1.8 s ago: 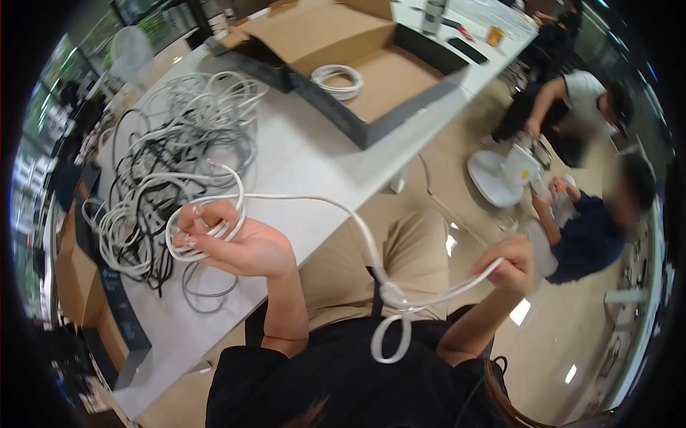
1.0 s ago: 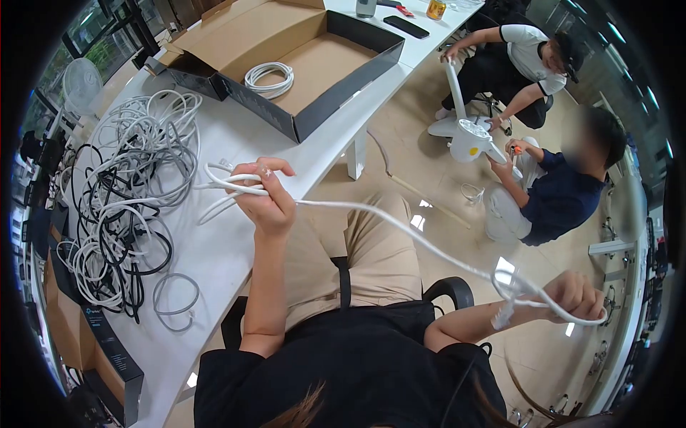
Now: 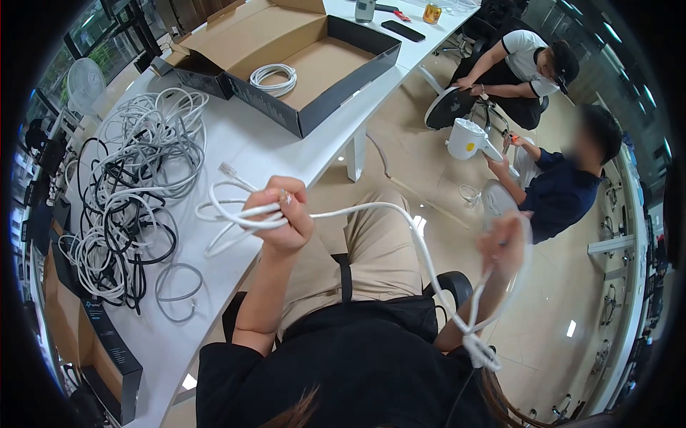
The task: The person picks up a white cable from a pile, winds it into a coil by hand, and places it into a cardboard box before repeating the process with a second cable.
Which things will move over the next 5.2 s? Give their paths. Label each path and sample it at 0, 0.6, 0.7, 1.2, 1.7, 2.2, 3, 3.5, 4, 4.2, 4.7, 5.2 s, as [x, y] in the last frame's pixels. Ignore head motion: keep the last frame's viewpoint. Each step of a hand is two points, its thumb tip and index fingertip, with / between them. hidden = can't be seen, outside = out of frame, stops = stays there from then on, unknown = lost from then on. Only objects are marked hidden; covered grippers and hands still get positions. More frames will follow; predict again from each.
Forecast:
white network cable: [263, 217] [202, 189] [196, 194] [200, 199] [218, 180] [214, 177] [184, 193] [147, 235] [118, 280] [114, 292] [103, 323] [105, 328]
left hand: [285, 188]/[272, 189] [211, 162]/[194, 161] [205, 168]/[186, 166] [210, 175]/[195, 170] [231, 163]/[220, 156] [229, 161]/[219, 155] [201, 175]/[191, 170] [147, 216]/[141, 210] [125, 260]/[116, 256] [119, 273]/[111, 269] [105, 305]/[100, 300] [105, 310]/[101, 306]
right hand: [518, 221]/[500, 236] [521, 227]/[506, 245] [532, 224]/[518, 241] [563, 206]/[545, 223] [498, 195]/[488, 219] [450, 217]/[442, 191] [406, 216]/[402, 202] [367, 173]/[368, 138] [347, 138]/[343, 90] [338, 123]/[338, 66] [355, 116]/[307, 89] [369, 104]/[351, 83]

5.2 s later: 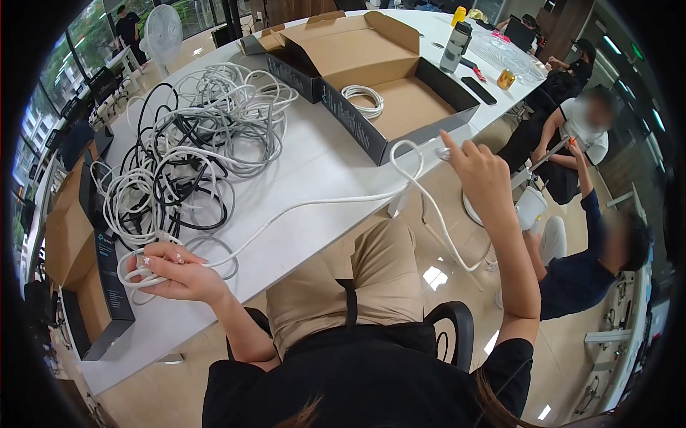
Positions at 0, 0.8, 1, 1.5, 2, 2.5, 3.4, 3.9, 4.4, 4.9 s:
white network cable: [143, 276] [178, 258] [155, 274] [196, 255] [261, 232] [341, 254] [382, 258] [409, 240] [122, 135] hidden
left hand: [144, 257]/[138, 250] [184, 270]/[192, 263] [156, 298]/[162, 290] [189, 270]/[203, 260] [247, 230]/[276, 217] [323, 263]/[354, 265] [296, 259]/[326, 293] [342, 258]/[371, 260] [347, 321]/[212, 225] unknown
right hand: [456, 158]/[448, 136] [529, 165]/[528, 162] [516, 178]/[516, 176] [466, 211]/[453, 208] [445, 247]/[421, 230] [405, 224]/[396, 216] [402, 274]/[401, 239] [415, 238]/[428, 240] [120, 54]/[276, 15] unknown

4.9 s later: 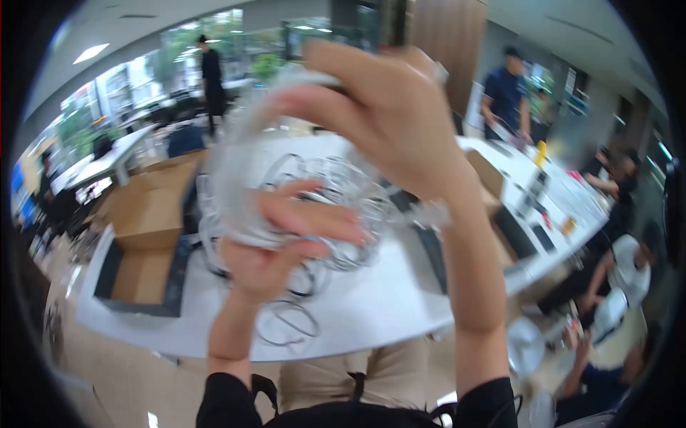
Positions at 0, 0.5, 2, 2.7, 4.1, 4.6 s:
white network cable: [252, 166] [275, 207] [218, 173] [232, 175] [229, 193] [221, 188]
left hand: [321, 245]/[296, 224] [224, 188]/[254, 199] [179, 168]/[196, 167] [276, 169]/[228, 132] [269, 185]/[264, 174] [274, 168]/[266, 164]
right hand: [272, 111]/[311, 101] [307, 222]/[318, 217] [292, 201]/[300, 197] [286, 215]/[294, 201] [308, 178]/[312, 158] [303, 184]/[304, 174]

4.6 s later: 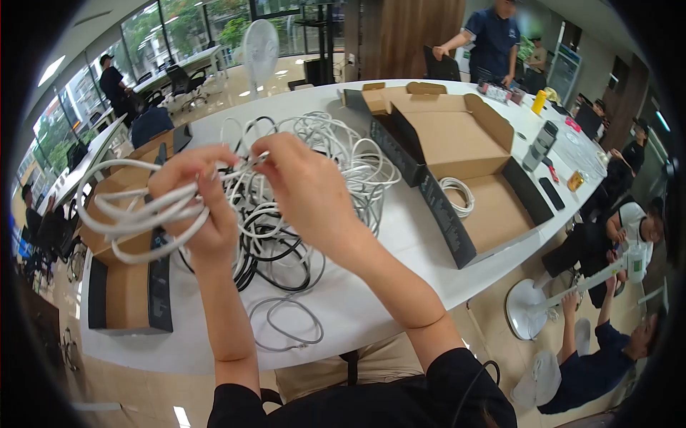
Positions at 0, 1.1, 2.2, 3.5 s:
white network cable: [145, 211] [158, 191] [193, 160] [224, 195]
left hand: [209, 162]/[198, 156] [195, 150]/[190, 149] [235, 135]/[249, 147] [185, 268]/[185, 275]
right hand: [269, 167]/[267, 152] [229, 211]/[223, 207] [254, 183]/[246, 180] [263, 149]/[243, 139]

